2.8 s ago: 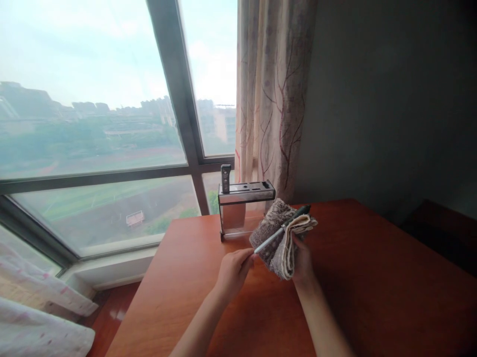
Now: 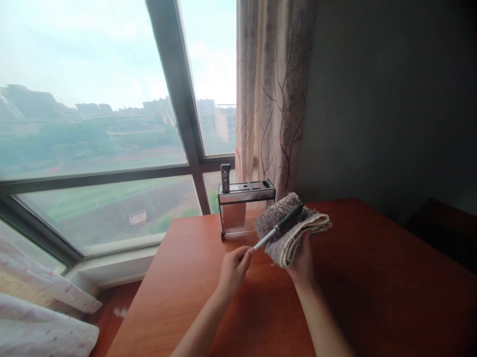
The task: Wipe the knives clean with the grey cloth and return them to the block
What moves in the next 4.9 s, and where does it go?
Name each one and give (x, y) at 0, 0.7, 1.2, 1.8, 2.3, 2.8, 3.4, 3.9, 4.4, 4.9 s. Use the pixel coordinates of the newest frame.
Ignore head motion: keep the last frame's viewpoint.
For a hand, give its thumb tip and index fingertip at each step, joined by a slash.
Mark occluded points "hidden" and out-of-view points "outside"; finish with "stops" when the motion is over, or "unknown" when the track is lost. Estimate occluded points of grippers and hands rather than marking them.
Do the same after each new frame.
honing steel with black handle: (264, 240) (258, 243) (261, 246) (261, 245) (264, 252) (258, 247) (266, 253) (262, 251) (262, 256) (245, 242)
left hand: (253, 250)/(253, 259) (246, 252)/(248, 247) (250, 254)/(249, 253) (251, 252)/(250, 255) (254, 253)/(255, 269) (250, 253)/(250, 254) (261, 259)/(257, 273) (253, 258)/(252, 259) (255, 257)/(255, 272) (239, 247)/(239, 245)
right hand: (306, 230)/(291, 223) (286, 230)/(287, 222) (289, 236)/(291, 227) (287, 232)/(287, 226) (291, 238)/(292, 230) (283, 236)/(289, 225) (302, 231)/(296, 228) (306, 229)/(299, 225) (309, 230)/(297, 225) (296, 230)/(297, 223)

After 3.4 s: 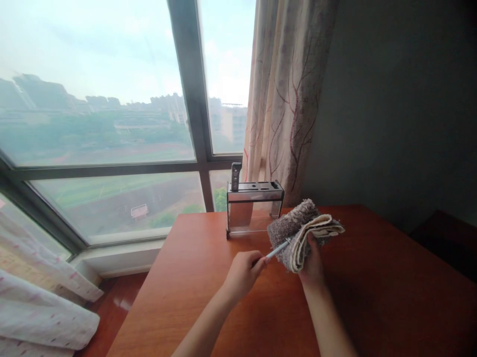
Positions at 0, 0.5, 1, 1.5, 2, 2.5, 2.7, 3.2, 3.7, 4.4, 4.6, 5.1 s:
honing steel with black handle: (274, 253) (269, 250) (269, 255) (253, 240) (251, 241) (249, 242) (249, 242) (251, 245) (255, 245) (258, 247) (252, 247) (250, 239)
left hand: (269, 258)/(263, 272) (260, 257)/(259, 258) (263, 256)/(261, 271) (247, 245)/(246, 243) (242, 245)/(239, 246) (242, 246)/(241, 245) (242, 245)/(241, 246) (247, 250)/(245, 249) (249, 248)/(249, 252) (254, 251)/(254, 258) (250, 251)/(248, 252) (246, 241)/(247, 244)
right hand: (310, 233)/(304, 230) (315, 232)/(307, 227) (318, 233)/(305, 228) (304, 232)/(305, 225) (306, 235)/(303, 228) (303, 233)/(302, 225) (303, 234)/(303, 227) (304, 232)/(302, 226) (305, 231)/(303, 226) (305, 231)/(302, 224) (303, 232)/(301, 225) (293, 234)/(293, 227)

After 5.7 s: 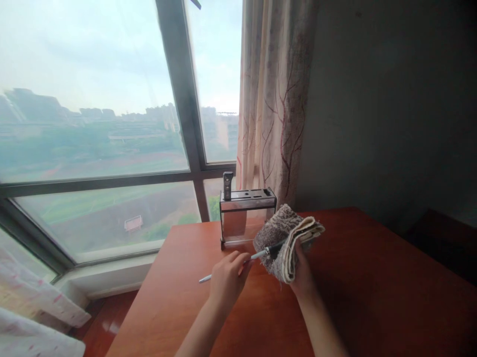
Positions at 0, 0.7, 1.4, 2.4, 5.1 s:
honing steel with black handle: (253, 258) (258, 261) stops
folded grey cloth: (287, 242) (292, 242) (295, 244) (300, 247) (274, 248)
left hand: (250, 262)/(251, 261) (260, 268)/(257, 272) (258, 268)/(257, 278) (258, 268)/(255, 280) (260, 263)/(257, 282)
right hand: (297, 241)/(288, 235) (294, 243)/(288, 238) (299, 242)/(291, 238) (311, 242)/(303, 237) (275, 247)/(275, 243)

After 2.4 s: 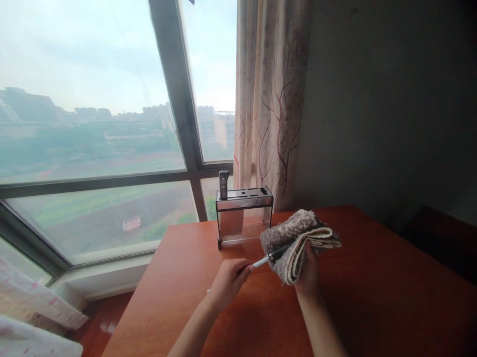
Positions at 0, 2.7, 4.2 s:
honing steel with black handle: (258, 264) (257, 263) (266, 273)
folded grey cloth: (297, 245) (270, 247) hidden
left hand: (254, 267)/(252, 279) (256, 262)/(254, 281) (261, 277)/(265, 292)
right hand: (307, 240)/(299, 235) (271, 245)/(271, 242) unknown

